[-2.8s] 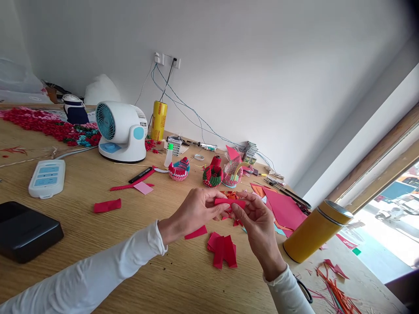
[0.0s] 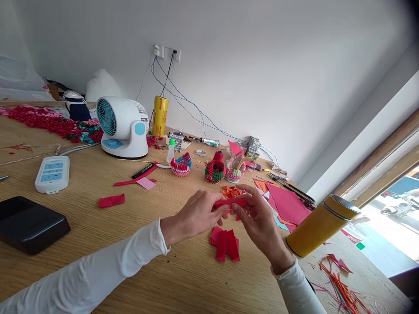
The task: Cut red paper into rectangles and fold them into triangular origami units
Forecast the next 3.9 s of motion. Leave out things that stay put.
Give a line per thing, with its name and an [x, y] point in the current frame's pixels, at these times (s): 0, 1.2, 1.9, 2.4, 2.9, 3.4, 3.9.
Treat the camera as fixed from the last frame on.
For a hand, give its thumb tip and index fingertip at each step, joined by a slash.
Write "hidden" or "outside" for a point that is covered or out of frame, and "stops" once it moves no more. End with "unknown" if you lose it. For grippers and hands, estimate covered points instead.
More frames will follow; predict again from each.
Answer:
red paper rectangle: [231, 202] [234, 203] [235, 200] [235, 200] [236, 196] stops
left hand: [231, 207]/[228, 216] [238, 211]/[233, 216] [238, 208]/[234, 219] [233, 196]/[234, 211] [233, 195]/[232, 208] stops
right hand: [233, 205]/[236, 187] [234, 205]/[234, 212] [243, 202]/[245, 198] [244, 202]/[245, 197] [246, 203]/[246, 196] [245, 202]/[244, 198] [248, 203]/[243, 200]

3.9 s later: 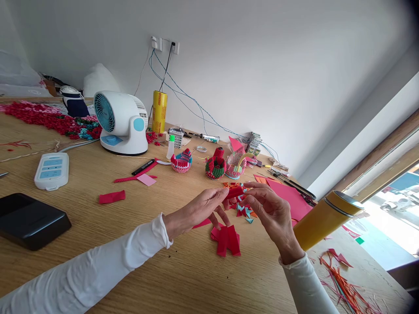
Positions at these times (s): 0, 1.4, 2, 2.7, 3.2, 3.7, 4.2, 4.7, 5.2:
red paper rectangle: [234, 193] [232, 195] [235, 200] [233, 203] [232, 202] [237, 205] [238, 198] [235, 194] [232, 197]
red paper rectangle: [236, 192] [264, 198] [245, 251] stops
left hand: [232, 189]/[232, 204] [227, 194]/[227, 191] [234, 203]/[237, 196] [236, 200]/[233, 204] [232, 201]/[232, 206] [233, 204]/[232, 209] [231, 200]/[227, 206] [233, 199]/[231, 203] [232, 199]/[231, 205]
right hand: [249, 199]/[244, 196] [276, 194]/[271, 191] [247, 197]/[243, 206] [239, 200]/[241, 205] [237, 196]/[238, 203] [233, 200]/[234, 205] [259, 187]/[259, 192] [235, 197]/[238, 206] [230, 201]/[235, 205]

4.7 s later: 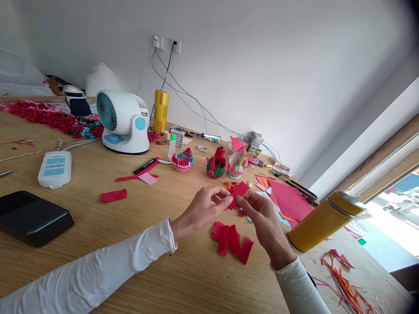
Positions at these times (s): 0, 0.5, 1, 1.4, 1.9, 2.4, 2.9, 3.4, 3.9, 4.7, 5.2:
red paper rectangle: [237, 194] [234, 197] [233, 204] [235, 205] [235, 204] [236, 203] [237, 208] [239, 210] [241, 205] [235, 201] [234, 196]
left hand: [235, 198]/[233, 203] [233, 198]/[233, 204] [238, 197]/[234, 202] [238, 197]/[233, 203] [239, 198]/[236, 203] [240, 206]/[233, 199] [239, 209]/[235, 194] [246, 207]/[239, 213] [245, 199]/[243, 209] [241, 205]/[226, 205] [237, 194]/[236, 204]
right hand: [236, 197]/[239, 206] [231, 201]/[236, 205] [236, 200]/[233, 198] [238, 201]/[237, 205] [240, 202]/[236, 204] [243, 200]/[241, 198] [238, 198]/[238, 208] [240, 199]/[239, 209] [246, 193]/[244, 206] [228, 206]/[233, 194] [244, 199]/[236, 197]

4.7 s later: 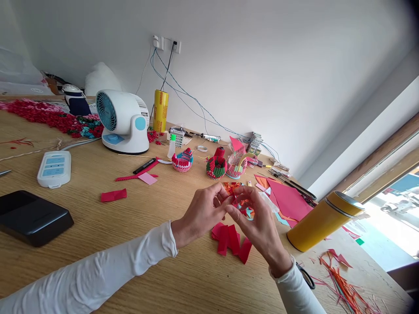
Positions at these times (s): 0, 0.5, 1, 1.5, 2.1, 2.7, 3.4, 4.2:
red paper rectangle: [235, 201] [234, 196] [230, 189] [231, 188] [232, 188] [239, 186] [241, 202] [238, 206]
left hand: [241, 205]/[226, 205] [237, 194]/[236, 204] [237, 192]/[238, 199] [237, 193]/[236, 202] [240, 198]/[237, 199] [240, 195]/[239, 196] [242, 199]/[243, 201] [242, 202]/[240, 206]
right hand: [228, 206]/[233, 194] [243, 199]/[235, 197] [241, 202]/[237, 201] [240, 195]/[241, 198] [240, 194]/[240, 198] [239, 196]/[240, 197] [248, 199]/[248, 202] [242, 200]/[236, 200]

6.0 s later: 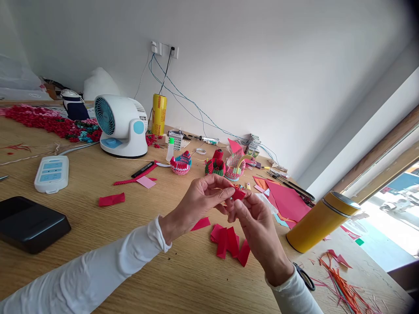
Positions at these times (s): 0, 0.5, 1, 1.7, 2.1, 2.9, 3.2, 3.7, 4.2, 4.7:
red paper rectangle: [238, 195] [241, 192] [242, 195] [237, 193] [237, 193] [233, 191] [240, 201] [237, 199] [234, 195] [235, 206]
left hand: [236, 191]/[233, 192] [239, 197]/[235, 191] [242, 204]/[239, 200] [239, 203]/[235, 196] [239, 199]/[234, 196] [235, 195]/[235, 192] [236, 202]/[237, 199] [239, 204]/[236, 195] [238, 197]/[239, 198] [239, 201]/[240, 208]
right hand: [238, 200]/[234, 201] [241, 198]/[239, 197] [239, 199]/[241, 204] [242, 195]/[247, 198] [241, 196]/[244, 199] [242, 196]/[245, 200] [243, 203]/[239, 193] [240, 198]/[240, 201] [239, 199]/[239, 194] [238, 201]/[235, 198]

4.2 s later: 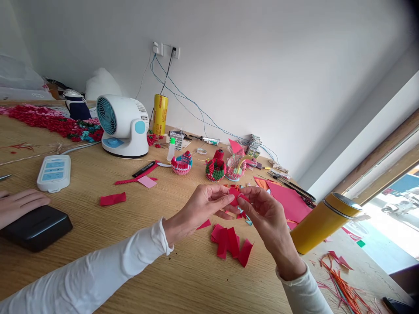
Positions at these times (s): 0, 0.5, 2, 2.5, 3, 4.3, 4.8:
red paper rectangle: [235, 195] [236, 206] [235, 208] [235, 207] [233, 207] [242, 202] [238, 204]
left hand: [238, 198]/[239, 198] [239, 201]/[240, 208] [237, 202]/[235, 210] [239, 202]/[237, 205] stops
right hand: [239, 200]/[240, 194] [239, 202]/[236, 198] [235, 200]/[235, 205] [239, 200]/[238, 203] [239, 206]/[233, 203] [239, 199]/[243, 188] [238, 200]/[243, 191]

